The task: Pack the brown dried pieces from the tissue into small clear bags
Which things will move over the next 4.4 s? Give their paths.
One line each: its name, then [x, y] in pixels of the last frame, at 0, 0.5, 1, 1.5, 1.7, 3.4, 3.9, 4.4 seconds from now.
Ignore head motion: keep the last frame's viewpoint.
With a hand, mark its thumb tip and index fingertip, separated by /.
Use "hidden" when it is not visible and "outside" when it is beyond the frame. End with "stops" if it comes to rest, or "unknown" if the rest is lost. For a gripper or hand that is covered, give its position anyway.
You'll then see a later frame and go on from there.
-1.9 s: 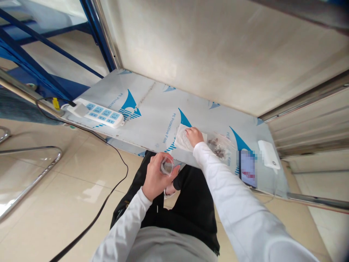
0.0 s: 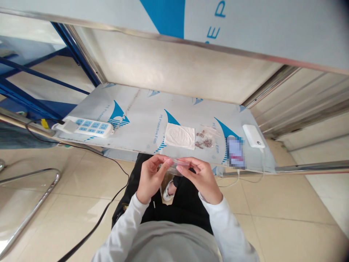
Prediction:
small clear zip bag: [174, 167] [177, 168] [179, 170] [178, 173] [182, 171] hidden hidden hidden
bunch of small clear bags with brown pieces: [206, 139] [206, 139] [206, 139] [206, 139] [206, 139] [197, 119] [135, 126] [141, 124]
left hand: [172, 161]/[170, 162] [177, 164]/[176, 163] [179, 166]/[178, 166] [184, 170]/[183, 170] [178, 166]/[182, 168] [158, 157]/[163, 158] [125, 158]/[133, 159] [162, 147]/[163, 148]
right hand: [179, 167]/[178, 164] [183, 167]/[181, 166] [185, 169]/[184, 169] [184, 170]/[183, 172] [187, 166]/[187, 171] [196, 116]/[202, 116] [136, 123]/[145, 116] [182, 156]/[179, 155]

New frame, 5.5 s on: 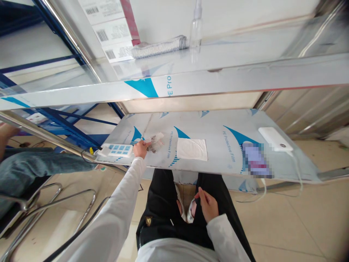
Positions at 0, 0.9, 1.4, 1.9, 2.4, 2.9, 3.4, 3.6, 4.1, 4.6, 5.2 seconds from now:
small clear zip bag: hidden hidden [141, 137] [183, 153] [189, 155] [184, 167] [187, 171] [191, 171] [199, 182] [199, 197] [194, 203]
left hand: [150, 143]/[146, 146] [155, 143]/[153, 144] [147, 141]/[148, 143] [187, 161]/[190, 158] [191, 153]/[192, 156] [185, 159]/[187, 164] [186, 168]/[184, 173] [188, 169]/[187, 173] [194, 176]/[194, 178] [194, 200]/[195, 202] [187, 197]/[187, 198]
right hand: [201, 188]/[196, 199] [196, 188]/[194, 199] [197, 182]/[192, 189] [183, 149]/[183, 149] [193, 150]/[187, 151] [184, 162]/[183, 161] [190, 167]/[188, 172] [195, 168]/[193, 170] [204, 182]/[204, 188] [208, 197]/[209, 205] [202, 198]/[204, 208]

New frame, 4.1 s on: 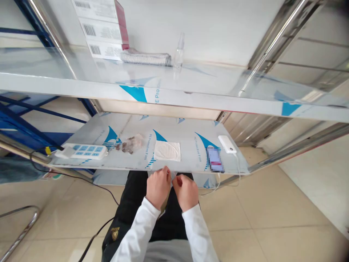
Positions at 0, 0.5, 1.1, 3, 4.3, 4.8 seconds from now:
small clear zip bag: [172, 177] [172, 189] [167, 194] [165, 140] [190, 148] [190, 149]
left hand: [169, 172]/[168, 174] [168, 191]/[168, 193] [162, 189]/[162, 190] [142, 180]/[143, 184] [136, 145]/[134, 142] [130, 140]/[129, 143]
right hand: [176, 177]/[176, 182] [179, 188]/[179, 195] [174, 189]/[175, 197] [157, 145]/[157, 142] [183, 153]/[189, 146] [183, 149]/[190, 143]

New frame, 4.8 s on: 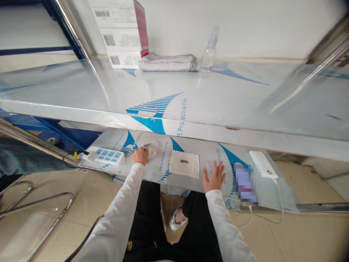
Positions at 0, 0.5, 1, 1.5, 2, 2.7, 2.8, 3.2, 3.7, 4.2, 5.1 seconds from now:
small clear zip bag: hidden [146, 148] [172, 169] [195, 186] [191, 192] [184, 193] [181, 193] [178, 200] [180, 196] [184, 187] [185, 157]
left hand: [147, 149]/[145, 151] [146, 147]/[145, 149] [175, 170]/[176, 169] [195, 188]/[194, 188] [189, 193]/[189, 191] [186, 192]/[187, 192] [184, 193]/[184, 192] [181, 193]/[180, 197] [178, 191]/[178, 197] [177, 180]/[176, 189] [154, 184]/[154, 193]
right hand: [204, 167]/[213, 161] [185, 195]/[183, 188] [175, 168]/[173, 165] [197, 190]/[193, 186] [191, 195]/[186, 189] [187, 195]/[184, 191] [185, 196]/[183, 190] [179, 197]/[178, 195] [182, 192]/[178, 193] [177, 202]/[178, 173] [185, 158]/[184, 158]

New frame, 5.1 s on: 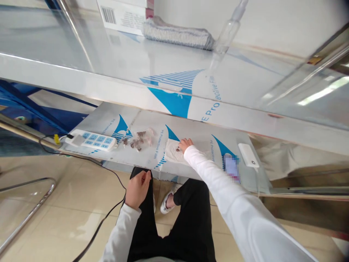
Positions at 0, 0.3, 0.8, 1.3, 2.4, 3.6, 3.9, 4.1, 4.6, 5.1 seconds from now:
small clear zip bag: [182, 146] [180, 146] [207, 154] [209, 156] [210, 156] [210, 156] [210, 156] [210, 156] [210, 156] hidden
small clear zip bag: hidden hidden hidden hidden [138, 137] [178, 193] [181, 195] [181, 199] [182, 201] [185, 150]
left hand: [151, 172]/[150, 181] [150, 174]/[149, 182] [146, 175]/[146, 180] [143, 167]/[143, 171] [141, 135]/[140, 138] [180, 190]/[178, 198] [175, 194]/[172, 201] [175, 197]/[173, 204] [176, 192]/[172, 201] [157, 178]/[154, 189]
right hand: [181, 148]/[179, 148] [178, 146]/[177, 146] [205, 151]/[212, 147] [204, 155]/[209, 150] [188, 180]/[188, 173] [180, 194]/[173, 201] [186, 191]/[183, 196] [186, 198]/[184, 181] [178, 215]/[177, 190] [182, 155]/[182, 148]

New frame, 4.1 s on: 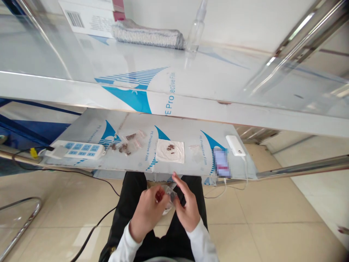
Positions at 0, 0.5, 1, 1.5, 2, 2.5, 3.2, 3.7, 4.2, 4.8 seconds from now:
small clear zip bag: [170, 196] [170, 197] [174, 148] [171, 146] [197, 150] [196, 153] stops
small clear zip bag: hidden hidden hidden hidden hidden [126, 148] [154, 175] [158, 190] [162, 196] [165, 193]
left hand: [165, 195]/[163, 203] [165, 190]/[161, 199] [145, 179]/[143, 191] [142, 181]/[140, 191] [135, 157]/[136, 160] [140, 143]/[136, 143] [160, 177]/[159, 172] [162, 190]/[163, 194] [164, 199]/[164, 205] [160, 188]/[160, 196]
right hand: [176, 194]/[172, 178] [166, 212]/[165, 188] [173, 154]/[172, 147] [170, 148]/[169, 146] [192, 151]/[199, 147] [194, 180]/[201, 171] [160, 173]/[157, 170] [164, 193]/[159, 190] [165, 201]/[162, 203] [161, 209]/[163, 180]

